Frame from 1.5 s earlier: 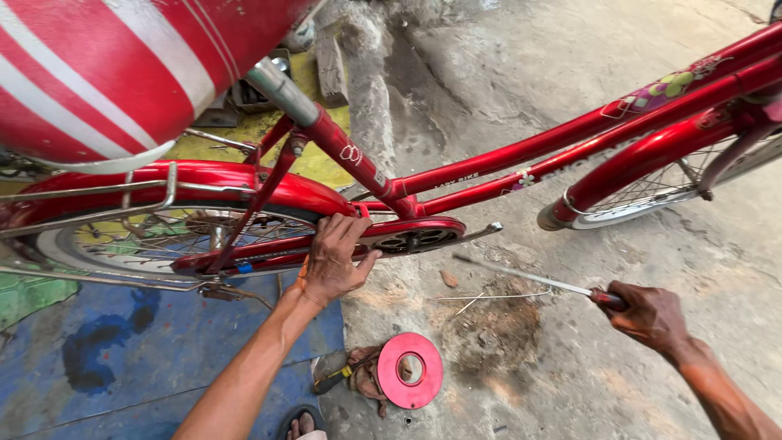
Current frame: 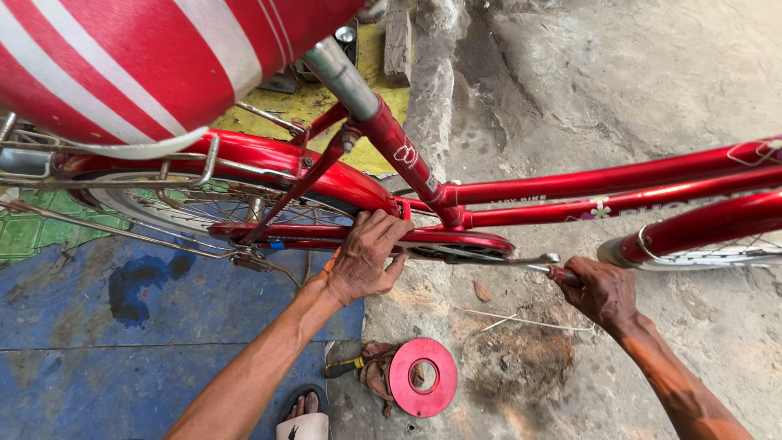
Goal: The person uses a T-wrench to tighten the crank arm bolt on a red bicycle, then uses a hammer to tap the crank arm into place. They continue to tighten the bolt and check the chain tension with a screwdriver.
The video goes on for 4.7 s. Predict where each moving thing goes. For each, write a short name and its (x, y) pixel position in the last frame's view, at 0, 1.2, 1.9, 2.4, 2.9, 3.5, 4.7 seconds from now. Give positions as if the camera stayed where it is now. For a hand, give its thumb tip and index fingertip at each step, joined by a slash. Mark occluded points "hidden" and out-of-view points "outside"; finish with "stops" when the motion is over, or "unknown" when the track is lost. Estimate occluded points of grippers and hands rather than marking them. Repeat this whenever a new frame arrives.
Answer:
right hand: (557, 275)/(572, 281) (547, 278)/(578, 279) (556, 263)/(569, 274) (551, 266)/(551, 262) (529, 262)/(548, 272) (528, 266)/(542, 273) (543, 274)/(555, 283)

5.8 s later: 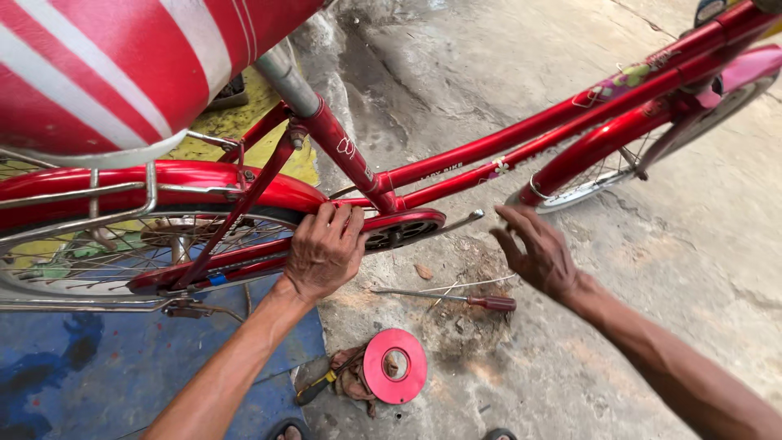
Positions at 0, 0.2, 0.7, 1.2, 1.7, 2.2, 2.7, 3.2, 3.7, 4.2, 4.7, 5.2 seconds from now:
red bicycle: (381, 189) (378, 190) (355, 203) (340, 202) (335, 202) (341, 202) (346, 199) (350, 200) (345, 194) (346, 199) stops
silver crank arm: (450, 227) (445, 229) (441, 237) (403, 248) (362, 248) (444, 236) (434, 242) (357, 253) (438, 241) (411, 251) (365, 239) (413, 224)
left hand: (363, 238)/(358, 208) (350, 212)/(349, 189) (298, 185)/(281, 163) (268, 179)/(250, 150) (276, 182)/(255, 160) (290, 186)/(267, 154) (292, 194)/(270, 156) (279, 182)/(272, 159) (280, 180)/(272, 157) (286, 188)/(269, 155) (282, 191)/(265, 154) (285, 186)/(271, 157)
right hand: (492, 235)/(495, 210) (483, 218)/(476, 208) (479, 229)/(480, 224) (403, 260)/(396, 255) (322, 263)/(310, 257) (471, 239)/(472, 226) (452, 257)/(455, 234) (329, 273)/(319, 265) (444, 256)/(439, 245) (423, 259)/(421, 244) (323, 260)/(329, 237) (415, 220)/(420, 220)

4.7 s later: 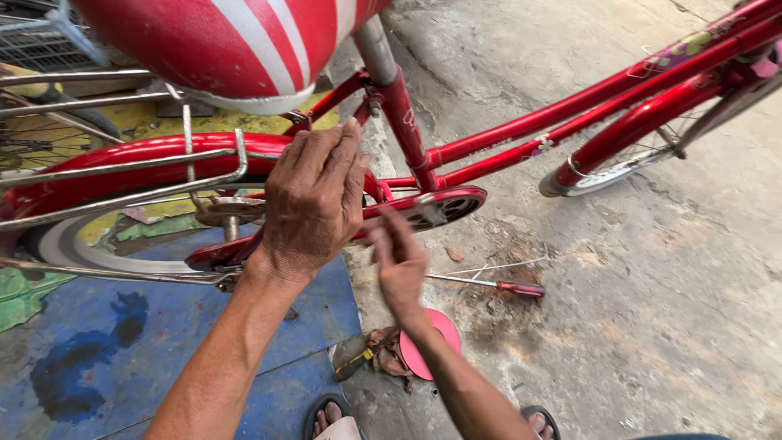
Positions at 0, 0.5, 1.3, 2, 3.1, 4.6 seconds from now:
silver crank arm: (413, 215) (461, 199) (480, 216) (398, 231) (457, 202) (468, 224)
right hand: (376, 234)/(380, 213) (464, 195)/(469, 195) (509, 199)/(519, 202) (352, 247)/(341, 241) (470, 189)/(470, 180) (498, 208)/(495, 215)

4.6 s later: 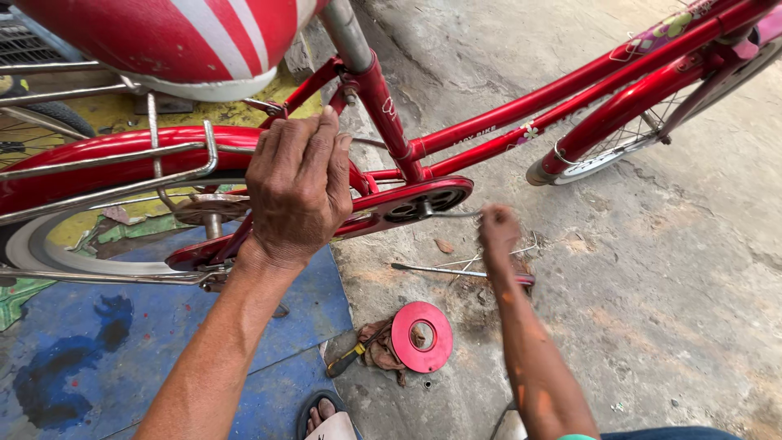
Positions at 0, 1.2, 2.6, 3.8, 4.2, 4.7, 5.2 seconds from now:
silver crank arm: (456, 215) (428, 220) (480, 197) (447, 218) (431, 224) (401, 221) (476, 196)
left hand: (346, 138)/(332, 109) (346, 138)/(332, 109) (438, 187)/(431, 129) (417, 165)/(427, 131) (420, 163)/(428, 141) (426, 157)/(436, 135) (423, 173)/(430, 163)
right hand: (485, 198)/(483, 205) (429, 231)/(424, 222) (508, 192)/(515, 172) (465, 221)/(472, 205) (441, 230)/(434, 224) (362, 248)/(357, 235) (480, 202)/(496, 174)

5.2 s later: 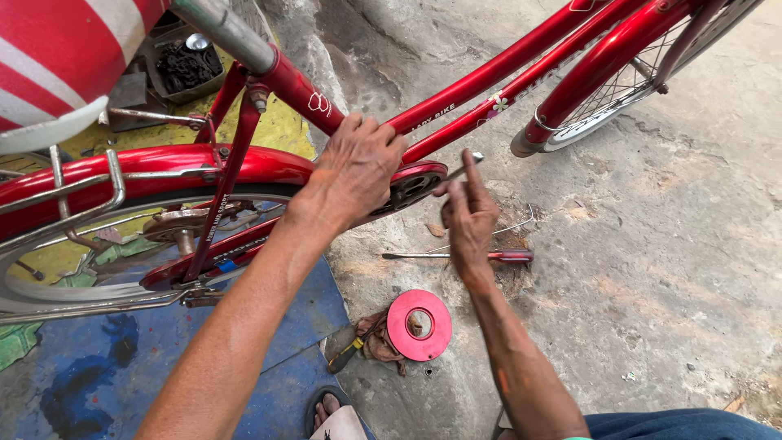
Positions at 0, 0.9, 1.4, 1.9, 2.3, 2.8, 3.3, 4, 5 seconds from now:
silver crank arm: (447, 181) (407, 218) (379, 215) (420, 178) (447, 188) (435, 192) (455, 181) (439, 194) (377, 217)
left hand: (383, 164)/(391, 153) (384, 177)/(384, 173) (381, 175)/(382, 170) (386, 186)/(394, 172) (368, 202)/(371, 172) (387, 193)/(386, 170) (396, 185)/(405, 171) (396, 172)/(409, 143) (377, 167)/(388, 141)
right hand: (453, 186)/(467, 153) (402, 236)/(404, 206) (333, 244)/(320, 238) (420, 199)/(427, 163) (470, 195)/(478, 160) (446, 184)/(460, 156) (424, 184)/(430, 158) (475, 192)/(478, 168) (349, 247)/(342, 237)

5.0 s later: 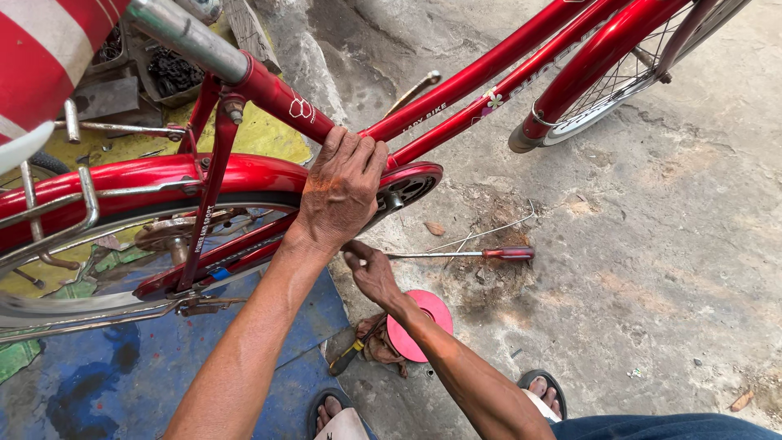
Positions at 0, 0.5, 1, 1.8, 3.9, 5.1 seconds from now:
silver crank arm: (373, 219) (380, 215) (431, 180) (435, 196) (437, 162) (427, 202)
left hand: (368, 170)/(378, 144) (381, 155)/(384, 142) (377, 165)/(384, 141) (281, 229)/(295, 199) (353, 211)/(347, 180) (318, 223)/(318, 205)
right hand: (345, 249)/(337, 239) (336, 243)/(323, 238) (455, 180)/(438, 165) (473, 189)/(470, 168) (626, 106)/(623, 125) (446, 214)/(452, 185)

